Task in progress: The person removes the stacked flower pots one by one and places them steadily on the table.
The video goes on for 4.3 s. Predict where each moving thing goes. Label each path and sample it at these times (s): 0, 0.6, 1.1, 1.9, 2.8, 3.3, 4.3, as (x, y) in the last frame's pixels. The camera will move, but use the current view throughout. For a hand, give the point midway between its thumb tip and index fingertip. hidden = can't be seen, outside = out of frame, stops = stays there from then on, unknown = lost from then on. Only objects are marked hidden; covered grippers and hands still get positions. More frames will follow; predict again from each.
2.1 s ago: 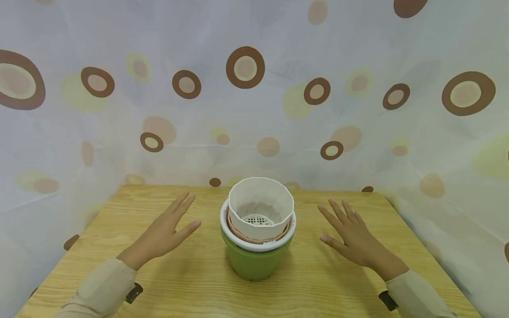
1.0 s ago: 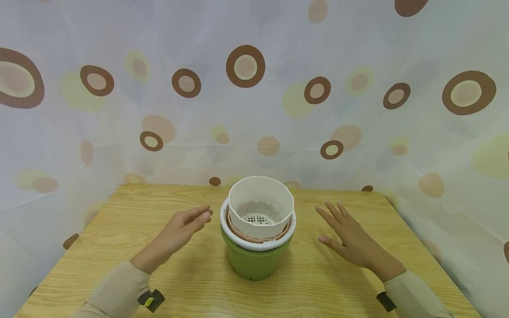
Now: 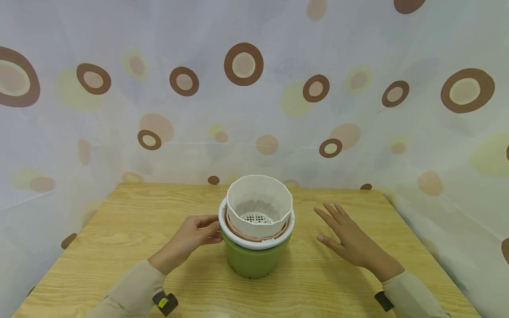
right hand: (319, 220) (320, 219) (321, 219) (317, 214) (307, 212) (299, 210) (274, 219)

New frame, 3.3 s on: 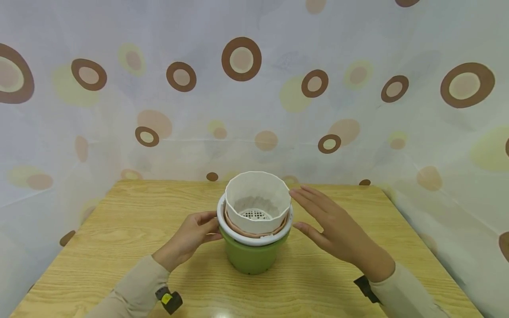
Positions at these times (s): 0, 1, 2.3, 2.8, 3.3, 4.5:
right hand: (297, 207) (272, 216) (273, 224) (274, 224) (274, 223) (274, 217)

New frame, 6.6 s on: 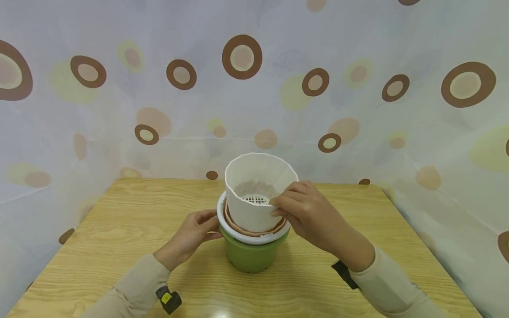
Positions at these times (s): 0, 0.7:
white plastic flower pot: (261, 191) (269, 182)
right hand: (277, 208) (287, 201)

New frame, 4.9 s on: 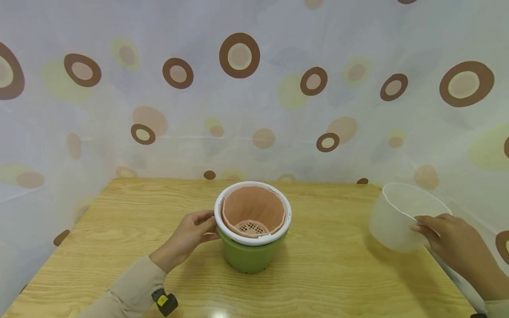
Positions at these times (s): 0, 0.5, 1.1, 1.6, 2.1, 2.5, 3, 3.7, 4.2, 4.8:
white plastic flower pot: (407, 217) (415, 225) (414, 228) stops
right hand: (412, 219) (419, 227) (416, 230) (412, 234) (411, 236) (410, 235) (410, 236) (407, 229) (399, 220) (378, 211)

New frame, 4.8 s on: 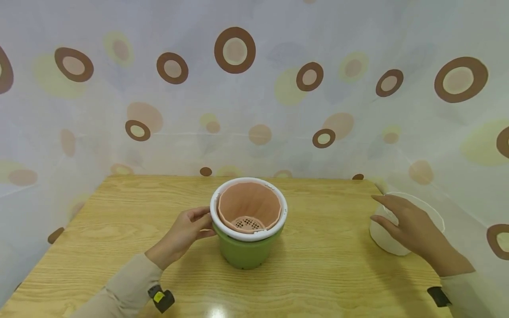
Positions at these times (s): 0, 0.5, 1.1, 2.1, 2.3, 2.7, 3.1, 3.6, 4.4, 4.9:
right hand: (373, 206) (355, 204) (335, 205) (295, 204) (289, 207) (279, 211) (273, 215) (270, 220) (273, 228) (273, 228)

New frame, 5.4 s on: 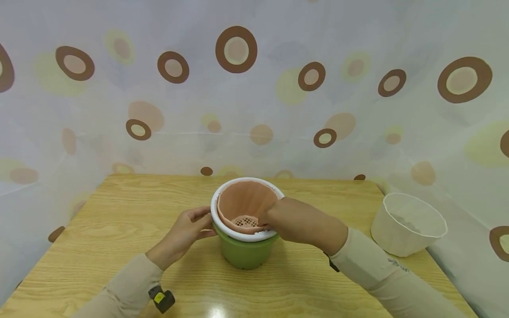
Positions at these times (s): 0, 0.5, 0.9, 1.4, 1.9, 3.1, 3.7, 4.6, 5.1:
peach plastic flower pot: (248, 208) (248, 207) (248, 207) (248, 207) (248, 207) (248, 204) (249, 199) (251, 194) (251, 190)
right hand: (275, 226) (276, 225) (272, 223) (271, 223) (273, 222) (274, 217) (277, 208) (278, 203) (277, 198)

